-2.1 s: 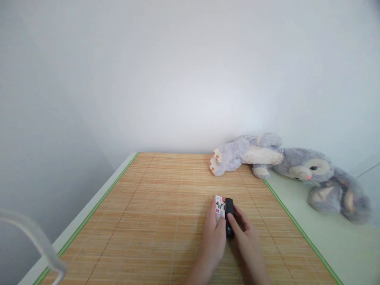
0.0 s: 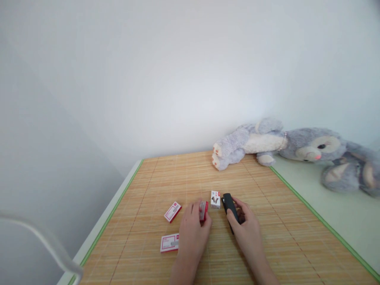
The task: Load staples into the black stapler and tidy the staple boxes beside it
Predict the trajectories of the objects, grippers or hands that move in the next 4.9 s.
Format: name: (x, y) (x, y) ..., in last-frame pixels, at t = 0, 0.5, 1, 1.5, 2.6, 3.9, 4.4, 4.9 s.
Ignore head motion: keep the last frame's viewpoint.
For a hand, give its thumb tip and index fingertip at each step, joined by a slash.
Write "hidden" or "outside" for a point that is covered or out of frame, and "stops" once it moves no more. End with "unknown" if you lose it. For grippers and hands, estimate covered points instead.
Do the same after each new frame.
black stapler: (230, 208) (234, 207) (230, 209) (209, 210) (223, 203) stops
small white box with black picture: (216, 199) (216, 196) (219, 181) stops
red and white staple box with grey picture: (203, 211) (211, 222) (215, 254) (215, 255) (216, 247) (215, 241) (209, 240) (208, 238)
red and white staple box: (170, 242) (170, 242) (167, 243) (164, 222) stops
left hand: (204, 214)/(203, 201) (214, 217)/(217, 203) (203, 254)/(200, 231) (201, 234)/(204, 217) (216, 264)/(214, 241) (216, 256)/(201, 212) (215, 254)/(205, 239) (211, 249)/(204, 234)
right hand: (231, 209)/(232, 198) (234, 209)/(236, 199) (231, 212)/(228, 201) (202, 211)/(204, 206) (220, 238)/(225, 252) (201, 206)/(201, 207) (213, 241)/(211, 243) (215, 239)/(212, 242)

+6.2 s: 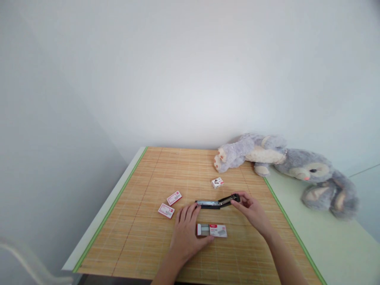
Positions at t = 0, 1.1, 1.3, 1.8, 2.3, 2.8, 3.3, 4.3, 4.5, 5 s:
black stapler: (218, 203) (208, 202) stops
small white box with black picture: (217, 183) (217, 183) (217, 183) (217, 183) (217, 183) (217, 183) (217, 183) (186, 195) (176, 198) (178, 198)
red and white staple box with grey picture: (215, 230) (212, 228) (210, 227) (210, 228) (201, 225) (201, 225) (189, 220) (169, 215) (170, 214) (174, 212)
red and white staple box: (166, 211) (166, 211) (166, 211) (167, 211) (177, 227) (164, 217) (165, 207) (167, 208) (166, 209) hidden
left hand: (211, 239)/(202, 207) (203, 233)/(205, 220) (203, 235)/(206, 222) (171, 213)/(169, 197) (183, 232)/(178, 219) (169, 218)/(165, 211) (168, 207)/(167, 197) (170, 217)/(169, 200) (170, 217)/(168, 199) (175, 214)/(176, 198)
right hand: (233, 201)/(232, 196) (219, 237)/(217, 229) (216, 235)/(214, 227) (216, 235)/(213, 225) (208, 233)/(205, 222) (207, 232)/(204, 220) (198, 228)/(190, 213) (189, 198)/(185, 192) (179, 201)/(175, 196) (212, 212)/(210, 208)

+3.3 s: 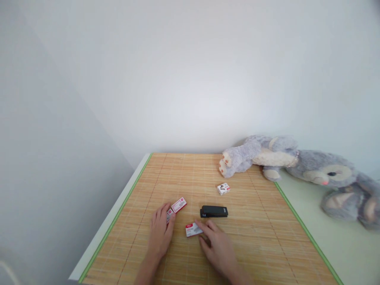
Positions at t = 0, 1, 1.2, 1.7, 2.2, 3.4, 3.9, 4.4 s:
black stapler: (214, 211) (214, 211) (214, 211) (212, 212) (182, 212) (168, 207) stops
small white box with black picture: (223, 188) (190, 202) (179, 206) (182, 206) (178, 202) (166, 195) stops
red and white staple box with grey picture: (194, 230) (173, 224) (174, 223) (178, 220) (175, 214) hidden hidden hidden
red and white staple box: (179, 205) (179, 205) (179, 205) (175, 202) (171, 198) (160, 195) stops
left hand: (172, 215)/(171, 204) (175, 226)/(174, 208) (175, 225)/(172, 207) (179, 222)/(180, 206) (176, 214)/(175, 201) (163, 207)/(165, 196) stops
right hand: (204, 238)/(195, 222) (194, 205)/(189, 199) (183, 209)/(179, 203) (218, 221)/(216, 216) (189, 233)/(183, 218) (172, 227)/(173, 211) stops

